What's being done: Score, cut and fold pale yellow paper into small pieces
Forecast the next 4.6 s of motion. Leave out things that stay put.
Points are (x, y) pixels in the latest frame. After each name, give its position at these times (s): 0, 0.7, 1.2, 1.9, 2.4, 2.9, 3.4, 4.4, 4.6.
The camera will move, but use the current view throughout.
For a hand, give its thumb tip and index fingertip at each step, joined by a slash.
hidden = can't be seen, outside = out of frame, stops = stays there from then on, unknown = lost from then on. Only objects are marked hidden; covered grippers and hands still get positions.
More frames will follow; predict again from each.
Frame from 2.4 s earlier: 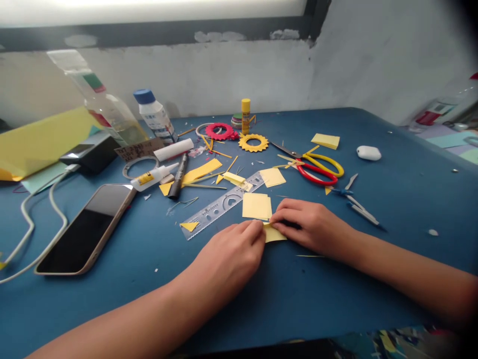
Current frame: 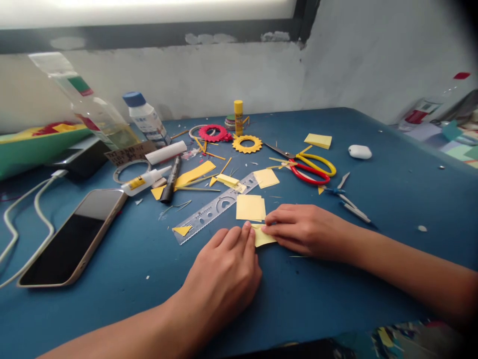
small pale yellow folded paper piece: (262, 235) (264, 234) (264, 234) (268, 226) (265, 227) (266, 225) (266, 225) (266, 227) (266, 222)
left hand: (254, 255)/(258, 230) (252, 250)/(258, 228) (253, 242)/(252, 237) (262, 248)/(272, 242) (255, 256)/(271, 244) (254, 260)/(271, 245) (252, 261)/(271, 248) (241, 253)/(270, 249) (247, 250)/(273, 241)
right hand: (273, 238)/(266, 236) (273, 236)/(264, 238) (282, 247)/(283, 244) (282, 230)/(277, 235) (266, 227)/(272, 225) (265, 223)/(272, 224) (265, 222)/(274, 222) stops

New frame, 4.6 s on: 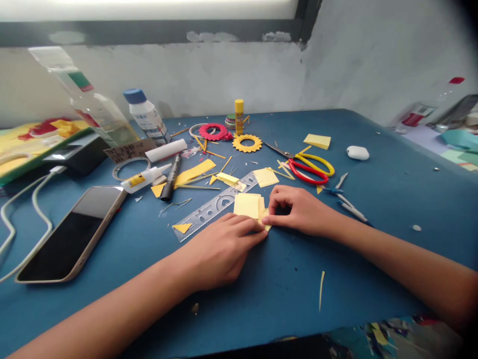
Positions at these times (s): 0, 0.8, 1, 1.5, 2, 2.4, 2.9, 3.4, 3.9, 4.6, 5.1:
small pale yellow folded paper piece: (265, 220) (267, 218) (267, 218) (268, 219) (266, 218) (264, 219) (264, 219) (263, 222) (261, 225) (270, 222) (274, 240)
left hand: (246, 248)/(272, 238) (250, 254)/(272, 234) (253, 252)/(272, 235) (250, 253)/(271, 241) (258, 255)/(270, 245) (353, 261)/(358, 242) (407, 279)/(447, 236) (314, 244)/(312, 235) (261, 223)/(260, 224) (260, 224)/(261, 228) (269, 245)/(269, 243)
right hand: (264, 221)/(273, 218) (269, 215)/(274, 214) (277, 231)/(268, 228) (282, 219)/(280, 225) (281, 216)/(289, 226) (312, 133)/(300, 135) (336, 129)/(342, 124) (335, 139)/(342, 135) (296, 146)/(292, 158) (319, 146)/(313, 159) (314, 137)/(326, 127)

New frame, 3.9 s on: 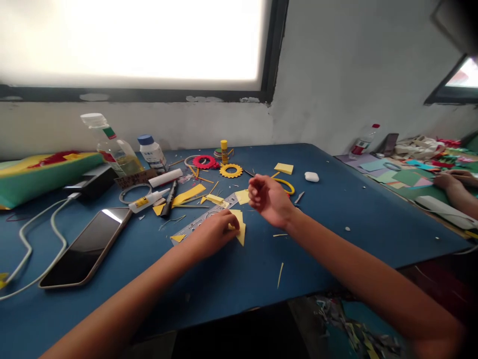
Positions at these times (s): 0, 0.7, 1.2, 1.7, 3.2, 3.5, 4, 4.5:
small pale yellow folded paper piece: (240, 233) (245, 229) (250, 244) hidden (242, 217) (239, 216) (243, 218) (246, 224)
left hand: (239, 231)/(239, 232) (237, 230)/(239, 234) (244, 246)/(246, 246) unknown
right hand: (257, 177)/(253, 185) (272, 176)/(267, 185) (265, 172)/(265, 169) (260, 173)/(260, 170) (242, 226)/(240, 213) (244, 219)/(248, 217) (239, 218)/(239, 213) (240, 222)/(239, 218)

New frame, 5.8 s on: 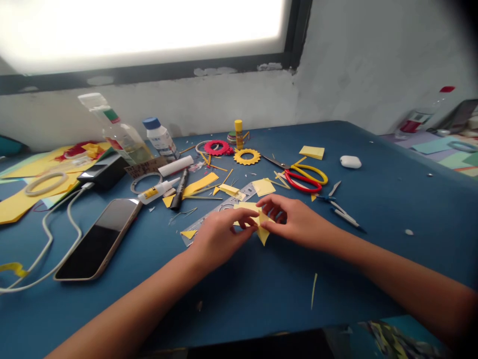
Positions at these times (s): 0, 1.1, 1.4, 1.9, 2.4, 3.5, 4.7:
left hand: (252, 229)/(258, 219) (254, 234)/(262, 235) (255, 233)/(263, 235) (253, 233)/(260, 233) (253, 232)/(260, 230) (263, 244)/(261, 225) (261, 237)/(261, 231)
right hand: (263, 224)/(255, 211) (274, 238)/(271, 237) (273, 235)/(270, 239) (269, 232)/(257, 219) (266, 231)/(253, 218) (267, 239)/(260, 213) (265, 237)/(262, 226)

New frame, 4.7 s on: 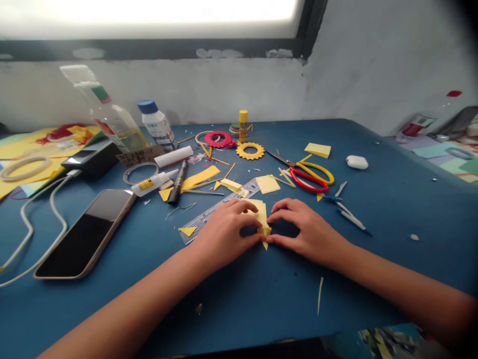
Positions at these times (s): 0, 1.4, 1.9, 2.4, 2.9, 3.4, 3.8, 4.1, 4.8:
small pale yellow folded paper piece: (265, 235) (274, 241) (271, 234) (276, 236) (281, 237) (273, 236) stops
left hand: (265, 236)/(265, 230) (257, 232)/(261, 233) (255, 234)/(262, 236) (267, 245)/(277, 240) (265, 249)/(274, 246) (271, 259)/(273, 256) (280, 268)/(275, 240) (281, 268)/(276, 238) (276, 263)/(269, 237)
right hand: (269, 237)/(266, 224) (279, 230)/(271, 236) (277, 235)/(265, 232) (278, 228)/(271, 232) (272, 228)/(271, 229) (271, 229)/(267, 229) (271, 229)/(264, 229) (274, 233)/(264, 232) (275, 235)/(265, 232)

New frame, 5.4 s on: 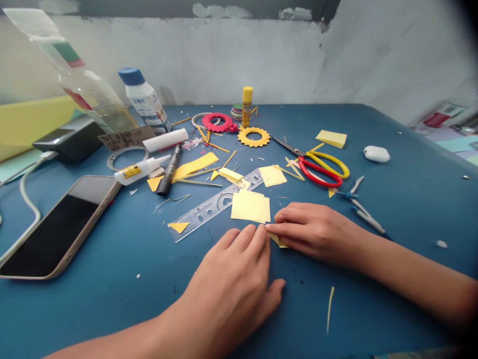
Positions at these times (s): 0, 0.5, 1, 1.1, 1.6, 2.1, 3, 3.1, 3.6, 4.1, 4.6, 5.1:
small pale yellow folded paper piece: (277, 238) (277, 238) (275, 236) (276, 237) (274, 235) (283, 239) (284, 248) (284, 250) (279, 223) (281, 212) (281, 221) (280, 231)
left hand: (283, 277)/(271, 241) (276, 276)/(272, 237) (277, 274)/(272, 248) (273, 271)/(271, 252) (259, 231)/(267, 229) (262, 243)/(265, 243) (275, 246)/(272, 252) (276, 246)/(273, 252) (275, 227)/(277, 226) (273, 228)/(282, 221) (280, 227)/(283, 223) (285, 226)/(285, 228)
right hand: (279, 237)/(266, 233) (282, 237)/(277, 235) (282, 238)/(274, 235) (282, 238)/(274, 236) (281, 238)/(275, 235) (294, 239)/(276, 229) (286, 245)/(280, 245) (286, 245)/(280, 246) (284, 223)/(276, 221) (293, 225)/(281, 219) (287, 223)/(278, 215) (284, 225)/(274, 210)

